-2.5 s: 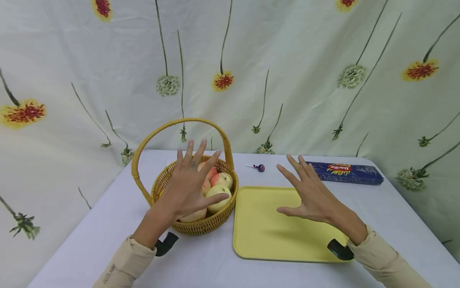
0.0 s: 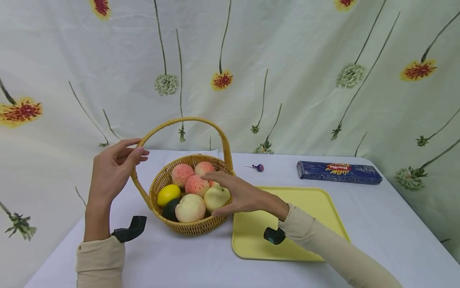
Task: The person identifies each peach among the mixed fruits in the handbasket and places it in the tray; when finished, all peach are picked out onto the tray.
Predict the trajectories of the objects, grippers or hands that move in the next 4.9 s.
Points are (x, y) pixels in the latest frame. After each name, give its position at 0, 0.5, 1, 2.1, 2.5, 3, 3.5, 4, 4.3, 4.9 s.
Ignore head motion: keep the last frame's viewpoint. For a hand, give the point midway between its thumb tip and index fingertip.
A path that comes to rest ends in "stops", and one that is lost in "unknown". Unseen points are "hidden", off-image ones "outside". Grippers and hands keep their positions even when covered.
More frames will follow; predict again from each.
pale pink-blushed peach: (190, 208) (190, 208) (190, 208) (189, 209) (189, 208) (186, 203) (187, 197) (198, 184) (203, 183) (220, 182)
right hand: (198, 195) (187, 201) (180, 206) (179, 207) (179, 207) (176, 201) (178, 195) (189, 182) (194, 180) (208, 177)

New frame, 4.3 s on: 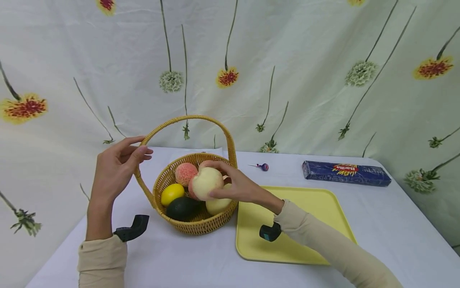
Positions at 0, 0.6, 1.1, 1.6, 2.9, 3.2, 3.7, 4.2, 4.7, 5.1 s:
pale pink-blushed peach: (208, 183) (225, 182) (240, 182) (254, 191) (263, 196) (262, 197) stops
right hand: (198, 179) (212, 176) (229, 177) (241, 186) (252, 192) (251, 194) (248, 193) (247, 195) (247, 195) (246, 190)

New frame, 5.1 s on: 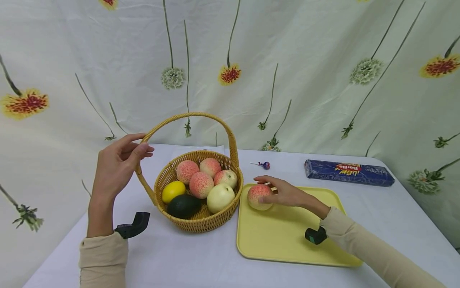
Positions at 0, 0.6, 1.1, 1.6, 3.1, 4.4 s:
right hand: (247, 188) (245, 176) (234, 173) (221, 172) (196, 178) (187, 181)

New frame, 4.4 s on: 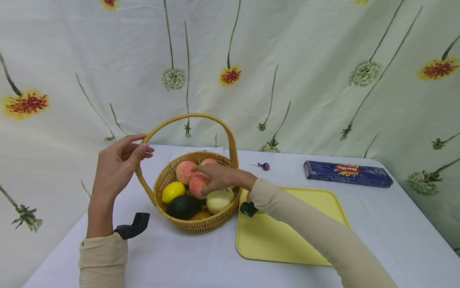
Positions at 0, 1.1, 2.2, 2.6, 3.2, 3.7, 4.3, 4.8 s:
rosy pink peach: (200, 186) (199, 187) (198, 184) (199, 183) (201, 182) (207, 182) (216, 185) (227, 186)
right hand: (186, 182) (188, 184) (188, 181) (188, 181) (192, 179) (198, 178) (208, 180) (218, 183)

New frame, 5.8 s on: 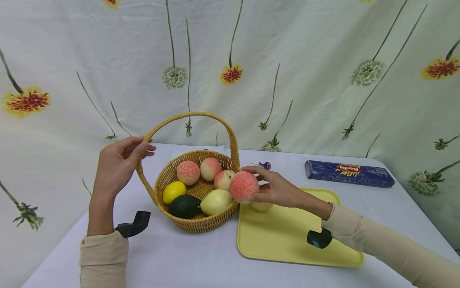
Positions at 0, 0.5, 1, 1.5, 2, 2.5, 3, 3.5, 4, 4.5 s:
rosy pink peach: (244, 187) (254, 191) (267, 188) (278, 187) (291, 182) (295, 188) (294, 197) (293, 199) (290, 200) (289, 199)
right hand: (235, 184) (245, 187) (258, 184) (269, 183) (282, 180) (287, 185) (285, 193) (283, 196) (280, 197) (280, 198)

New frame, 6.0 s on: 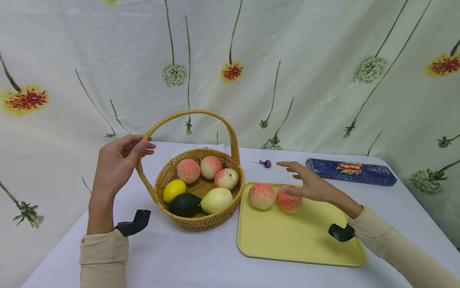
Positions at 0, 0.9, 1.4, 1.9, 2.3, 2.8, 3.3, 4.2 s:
right hand: (270, 176) (226, 169) (217, 170) (211, 170) (210, 170) (209, 172) (211, 178) (213, 181)

